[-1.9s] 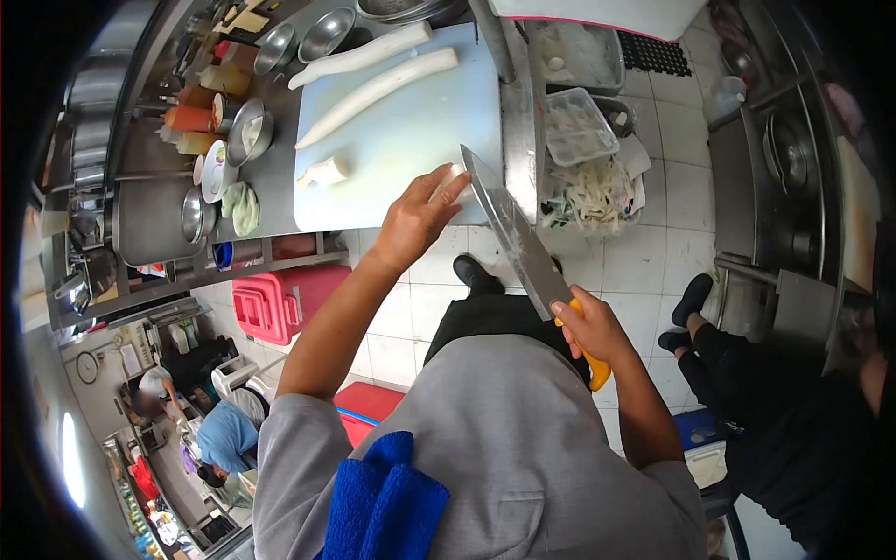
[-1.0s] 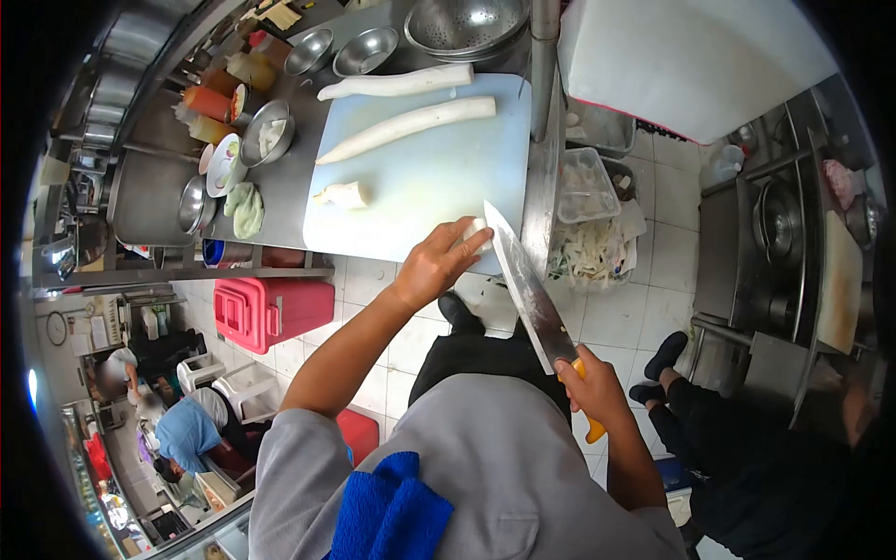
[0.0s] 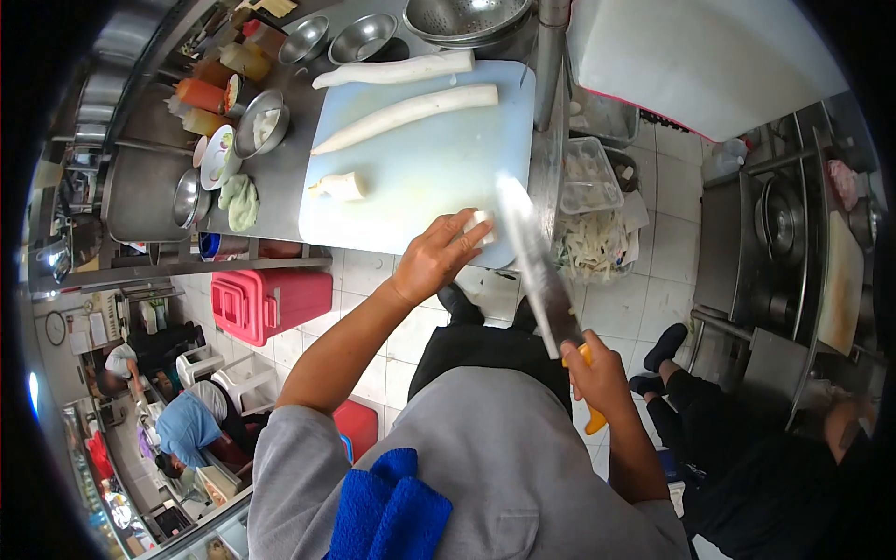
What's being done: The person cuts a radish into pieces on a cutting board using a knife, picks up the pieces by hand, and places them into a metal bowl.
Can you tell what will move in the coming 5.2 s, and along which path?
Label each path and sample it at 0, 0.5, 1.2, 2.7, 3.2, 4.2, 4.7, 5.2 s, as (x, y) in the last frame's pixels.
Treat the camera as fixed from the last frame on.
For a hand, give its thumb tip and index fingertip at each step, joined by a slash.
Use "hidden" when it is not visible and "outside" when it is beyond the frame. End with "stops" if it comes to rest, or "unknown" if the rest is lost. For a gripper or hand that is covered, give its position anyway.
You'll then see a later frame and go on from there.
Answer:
yellow-handled kitchen knife: (549, 298) (532, 291) (530, 291) (537, 299) (536, 302) (527, 289) (570, 287) (543, 225)
short peeled white radish chunk: (480, 227) (479, 226) (478, 227) (481, 226) (480, 227) (480, 226) (482, 230) (473, 200)
left hand: (475, 247)/(491, 218) (474, 247)/(490, 218) (476, 246)/(491, 218) (476, 247)/(494, 220) (477, 248)/(495, 221) (476, 246)/(493, 218) (478, 245)/(490, 207) (464, 209)/(468, 177)
right hand: (561, 343)/(571, 351) (543, 331)/(555, 341) (544, 333)/(553, 338) (549, 339)/(561, 346) (549, 341)/(562, 349) (533, 320)/(535, 326) (575, 318)/(573, 331) (566, 288)/(570, 253)

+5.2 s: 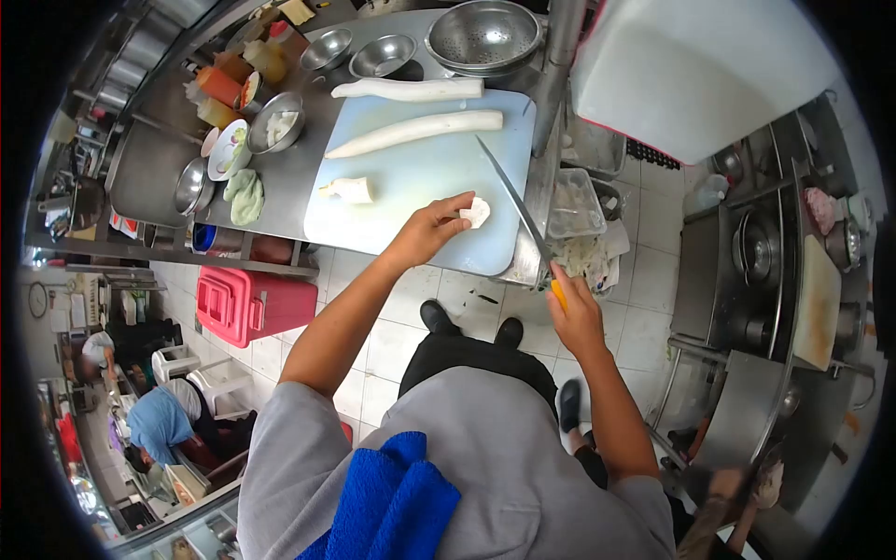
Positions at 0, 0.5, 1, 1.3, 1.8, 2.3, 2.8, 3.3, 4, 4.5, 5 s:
yellow-handled kitchen knife: (535, 238) (645, 307) (535, 289) (533, 286) (536, 292) (533, 288) (528, 284) (523, 285) (519, 281) (538, 298) (535, 299)
left hand: (466, 218)/(471, 191) (479, 227)/(475, 195) (472, 232)/(475, 200) (469, 233)/(482, 205) (468, 233)/(487, 205) (467, 233)/(487, 205) (469, 233)/(487, 207) (469, 234)/(487, 208) (469, 234)/(488, 207) (467, 235)/(491, 208) (468, 230)/(496, 207)
right hand: (553, 297)/(558, 264) (630, 354)/(634, 345) (547, 318)/(555, 332) (548, 313)/(557, 328) (552, 322)/(560, 334) (546, 317)/(556, 332) (539, 307)/(550, 322) (531, 309)/(545, 315) (525, 300)/(540, 307) (547, 317)/(553, 332) (549, 321)/(554, 337)

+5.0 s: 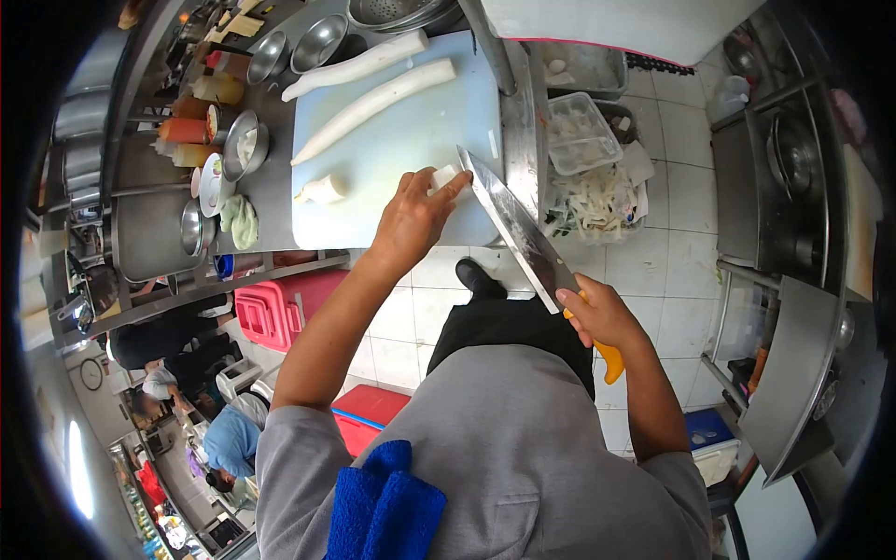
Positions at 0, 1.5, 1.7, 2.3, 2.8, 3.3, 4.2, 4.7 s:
yellow-handled kitchen knife: (539, 263) (511, 243) (554, 232) (646, 289) (526, 277) (514, 289) (524, 294) (525, 291)
short peeled white radish chunk: (449, 182) (449, 179) (454, 184) (450, 183) (431, 197) (440, 193) stops
left hand: (445, 202)/(467, 169) (448, 205)/(464, 172) (446, 204)/(453, 159) (545, 203)/(549, 159) (445, 210)/(419, 178) (449, 212)/(422, 178) stops
right hand: (558, 287)/(569, 302) (521, 258)/(526, 270) (561, 253)/(564, 270) (641, 314)/(639, 321) (550, 338)/(552, 299) (544, 353)/(543, 315) stops

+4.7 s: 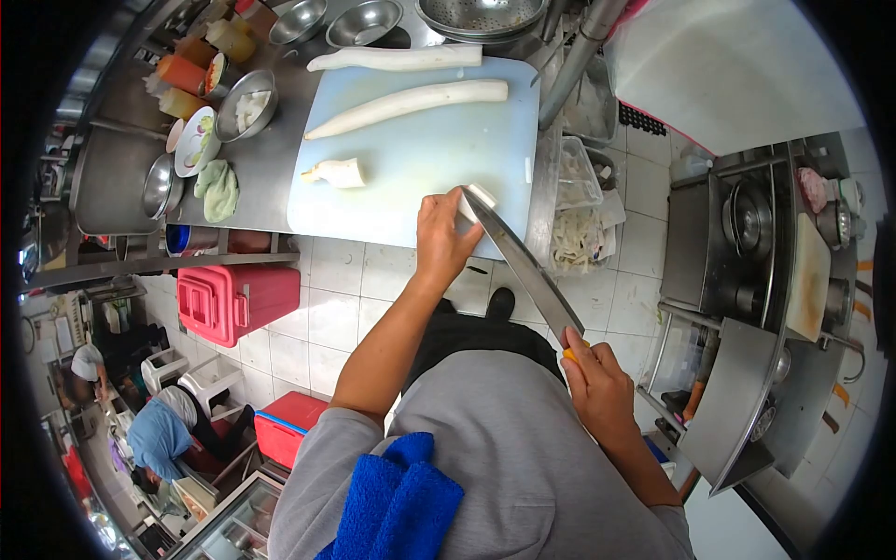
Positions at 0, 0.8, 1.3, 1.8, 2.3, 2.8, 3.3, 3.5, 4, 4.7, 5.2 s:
yellow-handled kitchen knife: (550, 304) (538, 281) (534, 269) (526, 254) (577, 256) (532, 268) (527, 274) (521, 266) (532, 253) (556, 282) (550, 282)
left hand: (480, 223)/(460, 185) (480, 219)/(464, 189) (479, 220)/(465, 193) (477, 221)/(465, 195) (478, 220)/(463, 181) (478, 219)/(461, 184) (477, 220)/(462, 185) (477, 220)/(462, 185) (478, 219)/(462, 184) (476, 221)/(465, 177) (471, 222)/(482, 193)
right hand: (563, 362)/(570, 327) (550, 340)/(558, 304) (543, 322)/(549, 285) (536, 303)/(540, 267) (584, 290)/(584, 287) (551, 334)/(557, 296) (545, 336)/(551, 299) (542, 328)/(546, 290) (552, 315)/(557, 279) (570, 304)/(580, 319) (566, 310)/(580, 324)

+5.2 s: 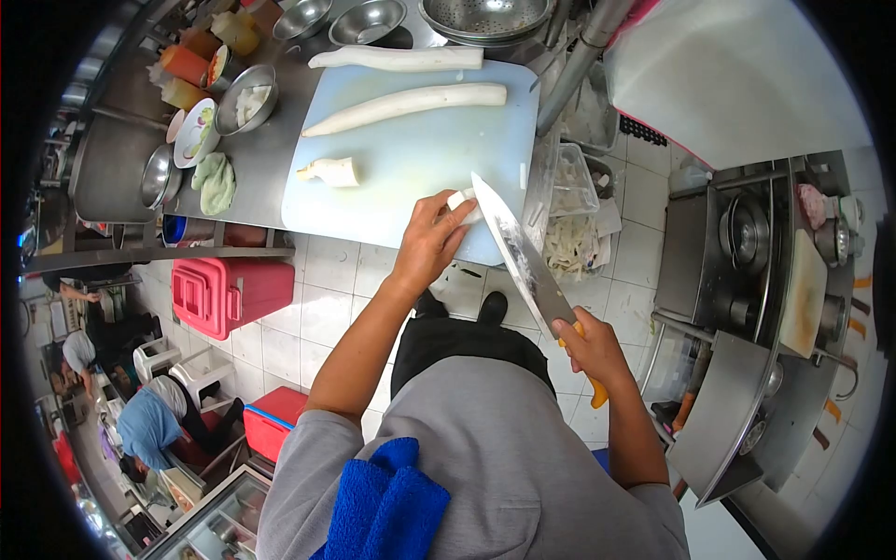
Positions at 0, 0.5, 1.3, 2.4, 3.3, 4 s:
yellow-handled kitchen knife: (540, 290) (535, 283) (519, 266) (568, 258) (617, 320) (557, 300)
short peeled white radish chunk: (465, 206) (463, 206) (461, 207) (463, 194) (431, 198) (430, 190)
left hand: (463, 227)/(475, 198) (462, 227)/(477, 200) (462, 228)/(477, 199) (460, 211)/(448, 175) (442, 204)/(423, 178) (426, 212)/(423, 166)
right hand: (555, 319)/(568, 333) (547, 311)/(566, 330) (527, 291)/(545, 306) (573, 286)/(579, 291) (627, 354)/(631, 334) (572, 340)/(573, 339)

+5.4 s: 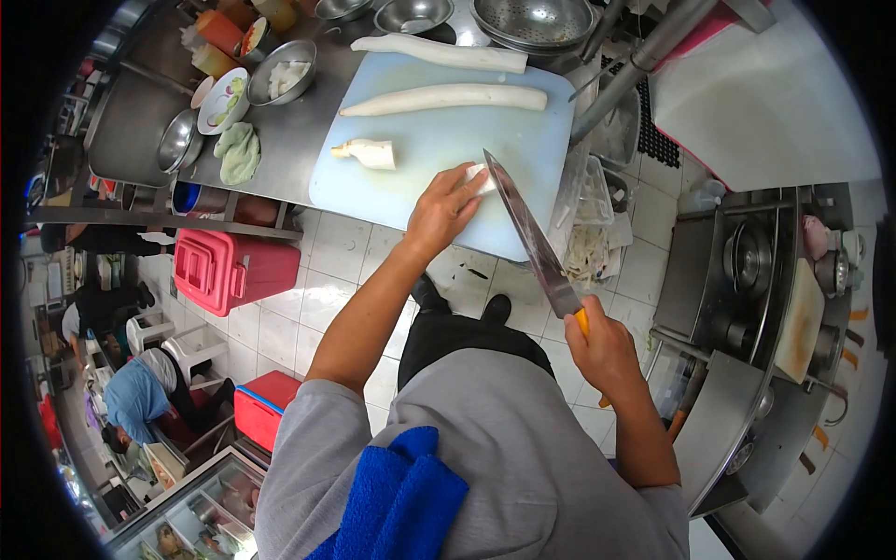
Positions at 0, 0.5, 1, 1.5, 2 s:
right hand: (568, 317)/(582, 308) (566, 317)/(583, 314) (552, 302)/(569, 301) (561, 304)/(577, 301) (575, 309)/(587, 309)

